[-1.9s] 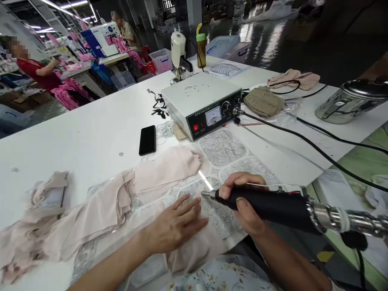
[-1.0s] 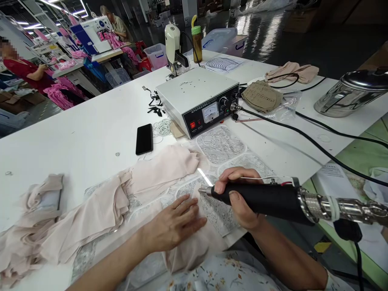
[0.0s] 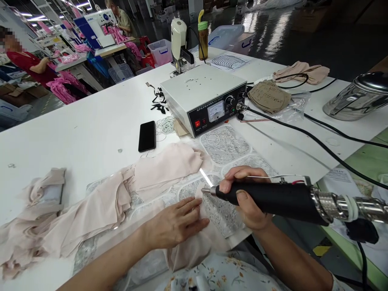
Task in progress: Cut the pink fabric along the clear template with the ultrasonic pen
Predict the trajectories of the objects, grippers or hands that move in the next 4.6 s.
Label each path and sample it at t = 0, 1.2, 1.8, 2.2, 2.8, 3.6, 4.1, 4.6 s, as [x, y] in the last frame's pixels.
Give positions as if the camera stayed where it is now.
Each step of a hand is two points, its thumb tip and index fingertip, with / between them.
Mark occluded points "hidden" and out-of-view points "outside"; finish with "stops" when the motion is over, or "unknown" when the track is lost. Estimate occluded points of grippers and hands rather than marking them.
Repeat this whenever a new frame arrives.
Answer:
black ultrasonic cutting pen: [276, 200] [276, 224] [276, 221] [275, 221] [272, 214] [289, 214] stops
left hand: [197, 226]/[207, 220] [199, 227]/[207, 222] [198, 226]/[207, 221] [197, 226]/[207, 222] [197, 227]/[206, 222] [196, 229]/[205, 221] [188, 241]/[184, 240] [179, 241]/[180, 247]
right hand: [237, 190]/[239, 178] [254, 220]/[248, 208] [246, 217]/[241, 205] [244, 215]/[241, 205] [241, 208]/[239, 200] [257, 201]/[254, 191] unknown

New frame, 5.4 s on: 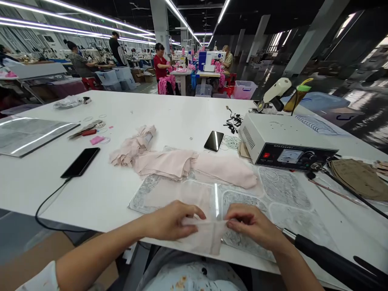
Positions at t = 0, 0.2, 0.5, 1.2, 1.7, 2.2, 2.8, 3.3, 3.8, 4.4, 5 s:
pale pink fabric piece: [203, 234] [196, 198] [184, 191] [191, 198] [193, 199] [192, 198] [194, 199] [190, 200] [191, 197] [211, 163] [225, 166]
pale pink fabric piece: [179, 193] [179, 193] [179, 193] [179, 193] [179, 193] [179, 193] [179, 193] [191, 202] [198, 198] [213, 165] hidden
left hand: [194, 227]/[200, 225] [179, 185]/[182, 189] [163, 175]/[167, 177] [175, 206]/[182, 205] [176, 202]/[181, 203] [178, 201]/[184, 203] [179, 204]/[184, 207] [173, 208]/[180, 204] [166, 189]/[171, 191] [187, 160]/[191, 160] [213, 170]/[215, 165]
right hand: [226, 222]/[224, 227] [224, 191]/[222, 192] [214, 194]/[206, 194] [225, 225]/[217, 213] [226, 223]/[217, 209] [226, 220]/[216, 216] [220, 222]/[211, 220] [215, 232]/[209, 228] [214, 199]/[214, 202] [229, 167]/[231, 162] [235, 182]/[237, 176]

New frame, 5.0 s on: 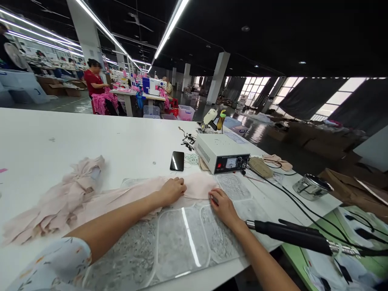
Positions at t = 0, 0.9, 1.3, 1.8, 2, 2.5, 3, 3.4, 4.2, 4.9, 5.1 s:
black ultrasonic cutting pen: [286, 234] [286, 234] [286, 234] [298, 237] [298, 232] [305, 231] [303, 228] [302, 228] [301, 225] [297, 224] [296, 223]
pale pink fabric piece: hidden [194, 238] [201, 245] [192, 240] stops
left hand: [187, 194]/[188, 187] [168, 247]/[166, 258] [205, 242]/[215, 235] [219, 240]/[231, 239] [220, 242]/[232, 239] [220, 240]/[233, 240] [218, 240]/[231, 244] [219, 239]/[232, 242] [217, 241]/[231, 244] stops
right hand: [208, 198]/[208, 192] [230, 244]/[218, 240] [237, 234]/[230, 231] [277, 238]/[279, 224] [277, 224]/[278, 214] [290, 225]/[287, 216] [289, 225]/[285, 219] [288, 225]/[285, 220] [289, 225]/[285, 219] [283, 225]/[282, 219] [280, 222]/[280, 220]

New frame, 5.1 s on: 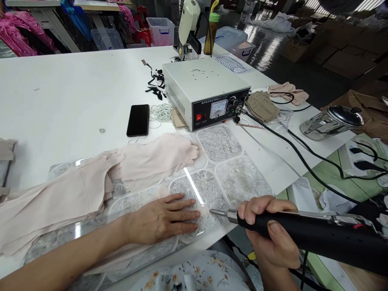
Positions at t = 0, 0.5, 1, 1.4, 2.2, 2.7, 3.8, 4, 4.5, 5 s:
black ultrasonic cutting pen: [304, 230] [298, 225] [292, 223] [288, 230] [269, 229] [266, 229] [299, 250] [305, 257] [307, 234] [307, 209]
pale pink fabric piece: [155, 227] [155, 227] [155, 227] [155, 227] [155, 227] [155, 227] [155, 227] [149, 231] [165, 219] [159, 245]
left hand: [182, 229]/[198, 228] [182, 232]/[197, 229] [181, 231]/[197, 230] [181, 232]/[194, 230] [180, 229]/[190, 223] [180, 229]/[190, 223] [177, 232]/[188, 222] [163, 233]/[177, 224] [173, 234]/[181, 227] [180, 216]/[185, 215]
right hand: [271, 220]/[272, 215] [269, 217]/[269, 210] [261, 213]/[264, 210] [263, 217]/[263, 213] [242, 218]/[244, 213] [239, 217]/[243, 213] [276, 234]/[263, 203] [276, 234]/[265, 209] [264, 211]/[263, 195] [258, 193]/[259, 180]

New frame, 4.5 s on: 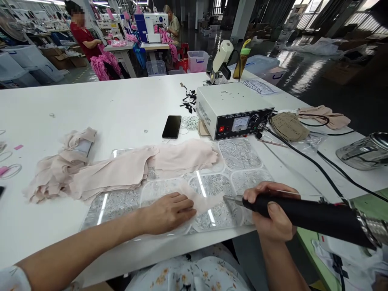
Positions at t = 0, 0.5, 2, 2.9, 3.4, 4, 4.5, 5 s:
black ultrasonic cutting pen: [300, 213] [298, 199] [308, 192] [308, 206] [289, 207] [282, 206] [277, 207] [275, 209]
pale pink fabric piece: [182, 206] [174, 225] [179, 210] [182, 213] stops
left hand: [189, 214]/[195, 213] [196, 203]/[200, 205] [205, 205]/[215, 200] [204, 206]/[215, 202] [206, 208]/[212, 204] stops
right hand: [270, 201]/[271, 189] [267, 188]/[269, 178] [273, 181]/[275, 174] [280, 198]/[277, 183] [266, 201]/[265, 186] [260, 197]/[259, 191] [257, 200]/[254, 193] [255, 202]/[251, 195]

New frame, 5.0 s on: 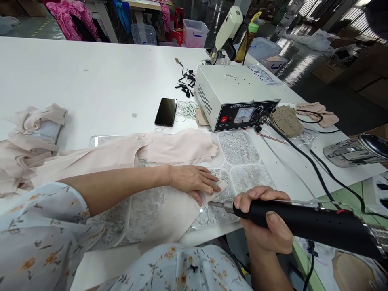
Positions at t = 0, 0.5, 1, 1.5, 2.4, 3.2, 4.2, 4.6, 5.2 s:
black ultrasonic cutting pen: [294, 220] [289, 218] [286, 220] [322, 228] [332, 234] [299, 203] [293, 199] [294, 200] [291, 195]
pale pink fabric piece: [178, 212] [178, 212] [178, 212] [177, 218] [203, 210] [195, 215] stops
left hand: [205, 207]/[208, 202] [201, 206]/[207, 200] [202, 205]/[206, 202] [208, 205]/[213, 199] [200, 223]/[207, 206] [198, 202]/[208, 197] [198, 198]/[213, 190] stops
right hand: [269, 210]/[265, 201] [263, 211]/[261, 203] [261, 213]/[257, 204] [293, 212]/[290, 194] [302, 218]/[300, 206] [278, 194]/[276, 184] [275, 190]/[270, 182] [275, 192]/[269, 182] [273, 187]/[273, 176]

